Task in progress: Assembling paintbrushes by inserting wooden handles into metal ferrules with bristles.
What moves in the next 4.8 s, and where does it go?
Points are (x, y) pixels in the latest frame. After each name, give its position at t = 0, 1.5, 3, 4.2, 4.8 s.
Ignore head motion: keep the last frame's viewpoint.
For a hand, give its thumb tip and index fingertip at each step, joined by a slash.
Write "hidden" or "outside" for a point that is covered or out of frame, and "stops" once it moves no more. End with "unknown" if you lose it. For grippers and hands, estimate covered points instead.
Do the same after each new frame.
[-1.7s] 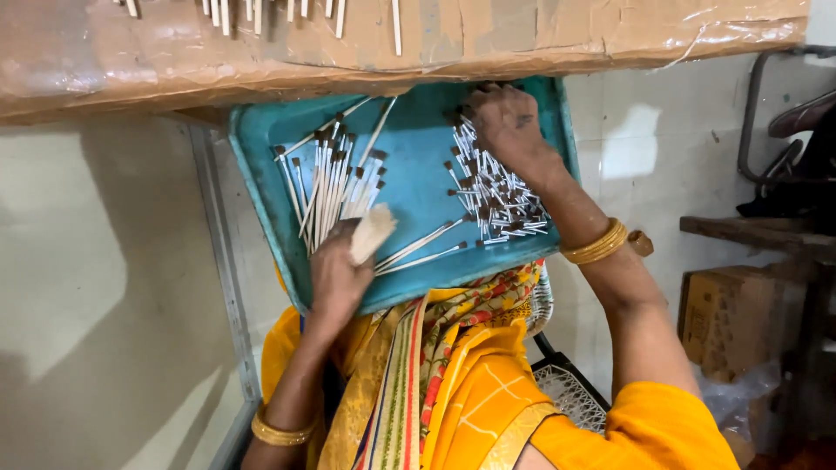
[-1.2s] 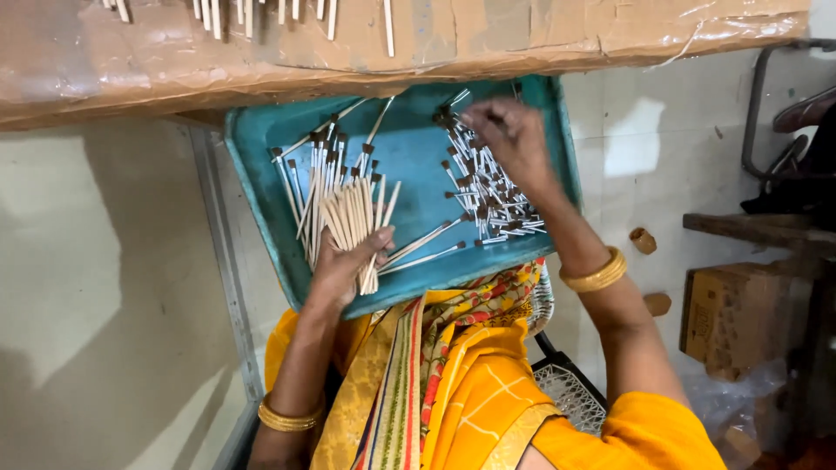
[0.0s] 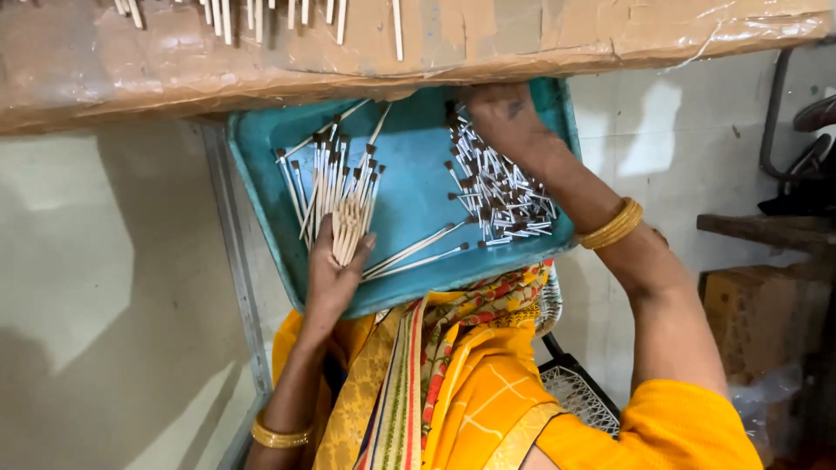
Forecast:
bundle of wooden handles: (347, 232) (375, 226) (352, 231) (368, 227) (369, 242)
wooden-handled paintbrush: hidden (430, 210) (418, 228) hidden hidden
wooden-handled paintbrush: hidden hidden (386, 216) (415, 220) (400, 206)
left hand: (370, 237)/(356, 217) (414, 233)/(417, 225) (384, 235)/(381, 214) (400, 234)/(406, 220) (384, 242)/(384, 232)
right hand: (477, 104)/(459, 78) (461, 162)/(466, 165) (463, 100)/(458, 82) (453, 154)/(451, 156) (451, 143)/(447, 138)

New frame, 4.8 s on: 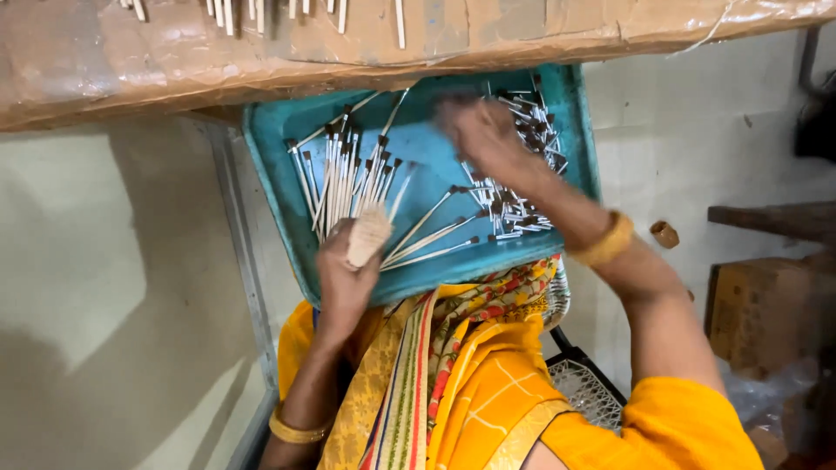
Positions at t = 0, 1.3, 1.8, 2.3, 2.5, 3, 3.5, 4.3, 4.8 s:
bundle of wooden handles: (368, 236) (375, 242) (355, 224) (407, 249) (373, 246) (362, 219) (413, 251) (355, 223) (375, 221)
wooden-handled paintbrush: hidden hidden (399, 215) (424, 213) (412, 210) hidden hidden hidden hidden
wooden-handled paintbrush: hidden hidden hidden hidden hidden (406, 216) (429, 211) hidden hidden
wooden-handled paintbrush: hidden hidden hidden hidden hidden hidden hidden (391, 210) (421, 214)
left hand: (383, 236)/(383, 226) (376, 248)/(376, 230) (393, 230)/(394, 210) (402, 250)/(411, 227) (382, 253)/(381, 233) (397, 225)/(401, 212) (421, 247)/(415, 230) (387, 228)/(380, 206) (408, 230)/(415, 211)
right hand: (450, 136)/(446, 131) (477, 132)/(464, 111) (448, 141)/(446, 144) (436, 182)/(441, 185) (472, 109)/(479, 84) (451, 145)/(450, 149) (439, 179)/(440, 186) (478, 114)/(479, 107) (464, 154)/(461, 159)

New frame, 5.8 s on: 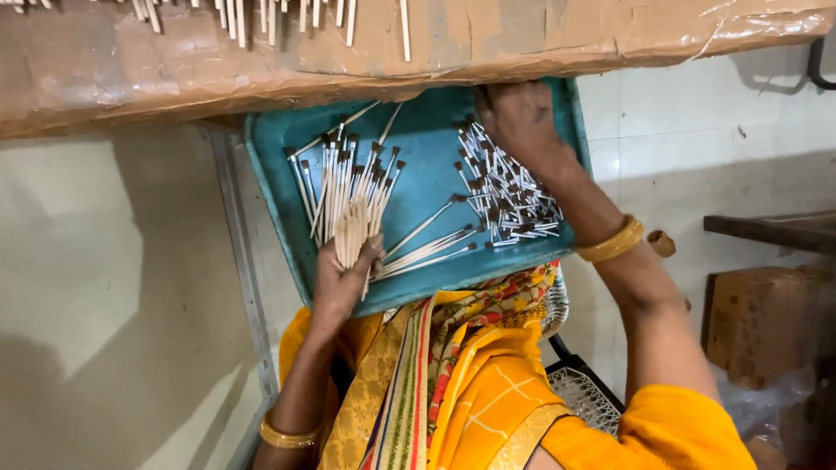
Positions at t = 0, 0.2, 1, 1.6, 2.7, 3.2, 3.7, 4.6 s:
bundle of wooden handles: (351, 235) (369, 223) (374, 240) (384, 223) (377, 224) (382, 222) (391, 221) (398, 229)
wooden-handled paintbrush: hidden (412, 217) (402, 200) hidden hidden hidden hidden hidden
wooden-handled paintbrush: hidden hidden hidden hidden (414, 212) (416, 216) (438, 219) hidden
left hand: (377, 240)/(378, 235) (407, 232)/(409, 222) (390, 245)/(387, 233) (419, 231)/(425, 216) (410, 231)/(409, 211) (413, 230)/(413, 211) (423, 234)/(430, 219) (429, 234)/(428, 222)
right hand: (483, 106)/(490, 93) (465, 139)/(464, 140) (501, 113)/(498, 103) (467, 165)/(465, 168) (523, 119)/(516, 110) (483, 121)/(480, 117) (470, 163)/(467, 171) (466, 174)/(469, 178)

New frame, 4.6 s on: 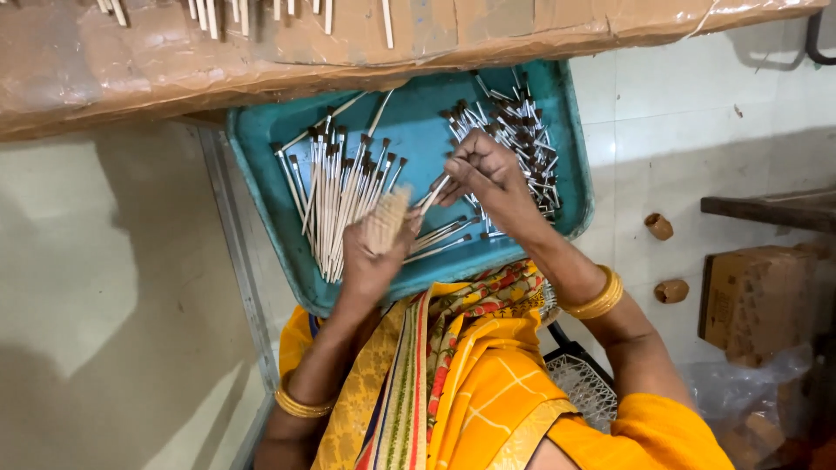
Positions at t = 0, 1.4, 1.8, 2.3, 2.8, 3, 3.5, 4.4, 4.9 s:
bundle of wooden handles: (385, 222) (370, 218) (373, 234) (358, 209) (399, 237) (353, 234) (356, 222) (367, 219) (425, 224)
left hand: (417, 225)/(416, 213) (417, 231)/(410, 223) (374, 247)/(368, 221) (394, 218)/(398, 198) (392, 243)/(400, 213) (375, 236)/(372, 224) (385, 230)/(383, 213) (403, 232)/(400, 220) (415, 228)/(414, 216)
right hand: (452, 162)/(456, 167) (446, 166)/(450, 163) (479, 122)/(480, 114) (442, 133)/(443, 136) (438, 164)/(440, 171) (501, 95)/(498, 72) (499, 103)/(497, 76) (449, 166)/(450, 169) (473, 202)/(464, 182)

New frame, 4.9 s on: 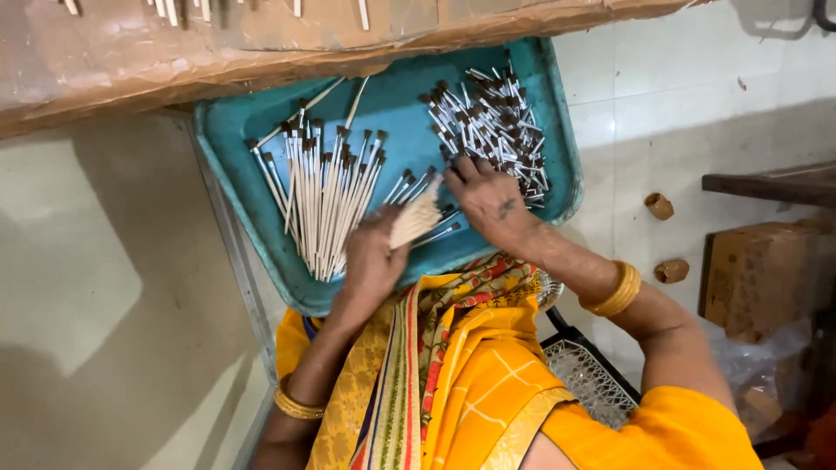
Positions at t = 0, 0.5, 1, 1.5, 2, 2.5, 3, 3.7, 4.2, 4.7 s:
bundle of wooden handles: (414, 219) (348, 219) (349, 224) (353, 239) (334, 223) (395, 250) (322, 230) (343, 220) (344, 240) (332, 214)
wooden-handled paintbrush: hidden (381, 204) (404, 212) (393, 205) hidden hidden hidden hidden hidden hidden
wooden-handled paintbrush: hidden hidden hidden hidden (379, 213) (390, 209) (362, 188) (362, 188) hidden hidden
wooden-handled paintbrush: hidden hidden hidden hidden hidden hidden hidden (383, 203) (368, 177) (368, 177)
left hand: (403, 225)/(402, 212) (381, 224)/(376, 200) (391, 232)/(396, 217) (362, 248)/(361, 228) (377, 231)/(382, 212) (390, 241)/(388, 214) (344, 229)/(328, 202) (384, 227)/(389, 211) (359, 246)/(361, 235) (369, 221)/(373, 200)
right hand: (463, 194)/(453, 174) (442, 146)/(441, 137) (437, 158)/(439, 162) (426, 165)/(427, 138) (428, 147)/(426, 150) (409, 170)/(415, 175) (428, 102)/(421, 84) (418, 152)/(421, 157) (433, 115)/(434, 108) (423, 113)/(425, 103)

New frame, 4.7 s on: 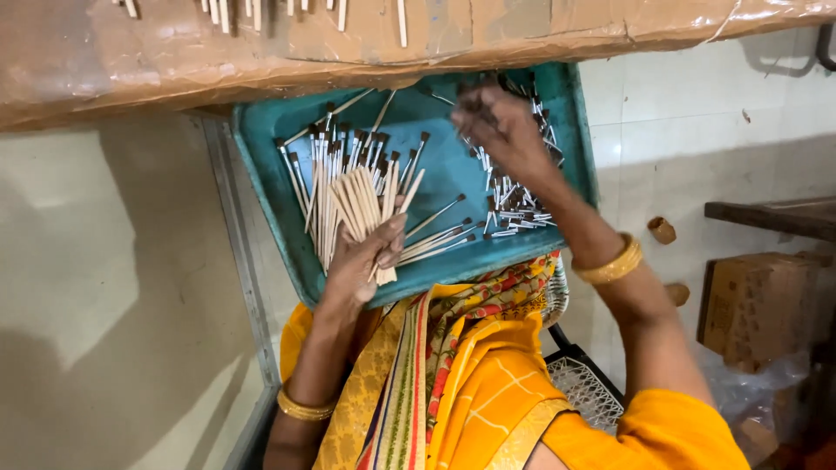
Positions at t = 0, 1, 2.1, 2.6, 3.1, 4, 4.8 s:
bundle of wooden handles: (363, 213) (346, 232) (359, 232) (362, 220) (381, 223) (362, 221) (384, 238)
wooden-handled paintbrush: hidden hidden hidden hidden (427, 215) (427, 188) hidden
left hand: (398, 222)/(402, 202) (366, 237)/(370, 222) (366, 240)/(361, 227) (398, 223)/(398, 200) (411, 226)/(421, 213) (389, 226)/(392, 228) (384, 242)/(388, 225)
right hand: (457, 122)/(460, 113) (438, 110)/(433, 105) (455, 183)/(452, 177) (468, 130)/(469, 117) (459, 161)/(461, 163) (447, 131)/(448, 123) (466, 151)/(464, 158)

